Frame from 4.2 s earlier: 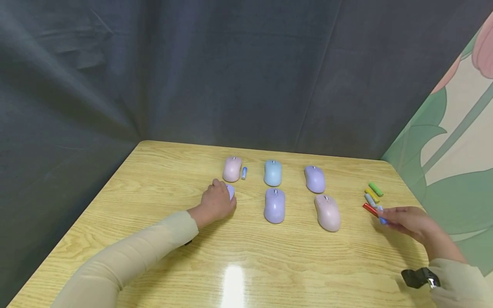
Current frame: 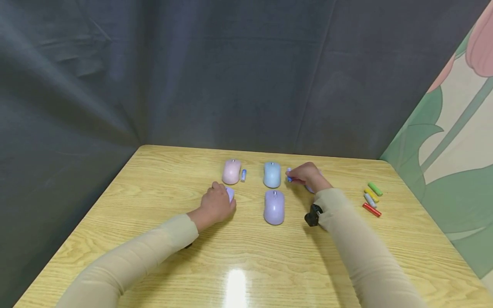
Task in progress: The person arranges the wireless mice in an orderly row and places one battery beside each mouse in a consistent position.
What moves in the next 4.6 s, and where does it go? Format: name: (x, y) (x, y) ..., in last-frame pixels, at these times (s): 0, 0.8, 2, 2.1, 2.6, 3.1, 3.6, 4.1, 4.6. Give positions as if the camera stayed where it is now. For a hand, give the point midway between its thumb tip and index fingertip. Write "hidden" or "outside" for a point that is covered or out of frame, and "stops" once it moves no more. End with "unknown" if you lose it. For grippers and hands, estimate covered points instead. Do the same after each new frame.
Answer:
right hand: (294, 174) (293, 179) (292, 179) (291, 179) (291, 178) (292, 178) (292, 177) (294, 172) (305, 163)

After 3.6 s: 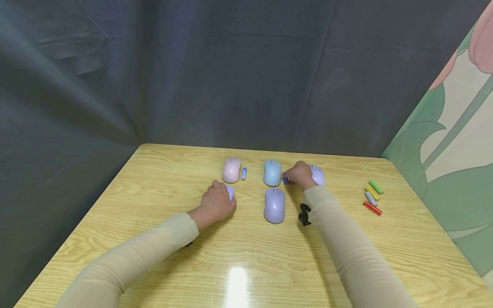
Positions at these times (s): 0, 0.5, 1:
right hand: (293, 175) (294, 171) (305, 162)

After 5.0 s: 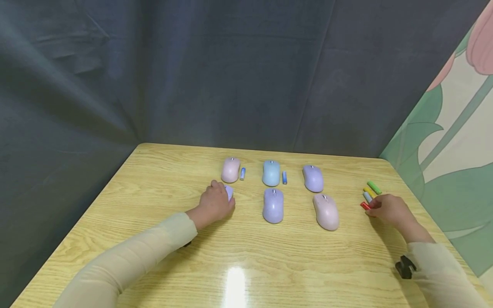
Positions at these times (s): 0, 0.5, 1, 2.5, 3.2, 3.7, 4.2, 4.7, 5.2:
red battery: (369, 209) (367, 207) (363, 201) (348, 177) (337, 176) (332, 178) (329, 181) stops
right hand: (375, 211) (373, 210) (370, 203) (353, 178) (341, 176) (336, 179) (333, 182) stops

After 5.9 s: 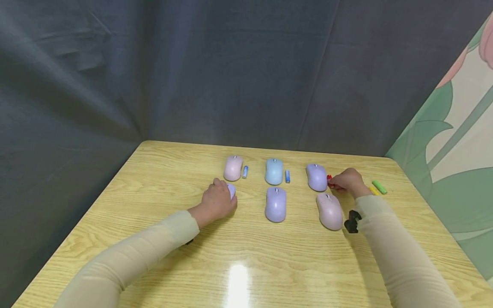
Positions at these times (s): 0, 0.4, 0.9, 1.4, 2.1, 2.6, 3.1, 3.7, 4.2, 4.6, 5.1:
right hand: (336, 183) (336, 183) (336, 184) (346, 178) (377, 170) (389, 179) (389, 184) (385, 186) (385, 186) (389, 184) unknown

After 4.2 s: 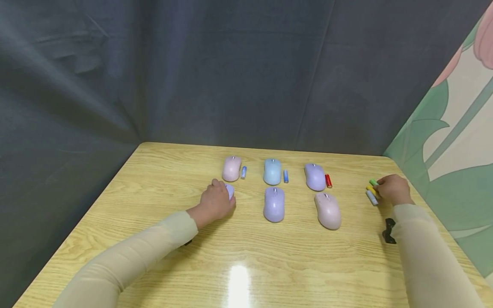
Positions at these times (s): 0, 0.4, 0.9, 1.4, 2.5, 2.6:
green battery: (376, 184) (379, 182) hidden hidden (339, 181) (333, 183)

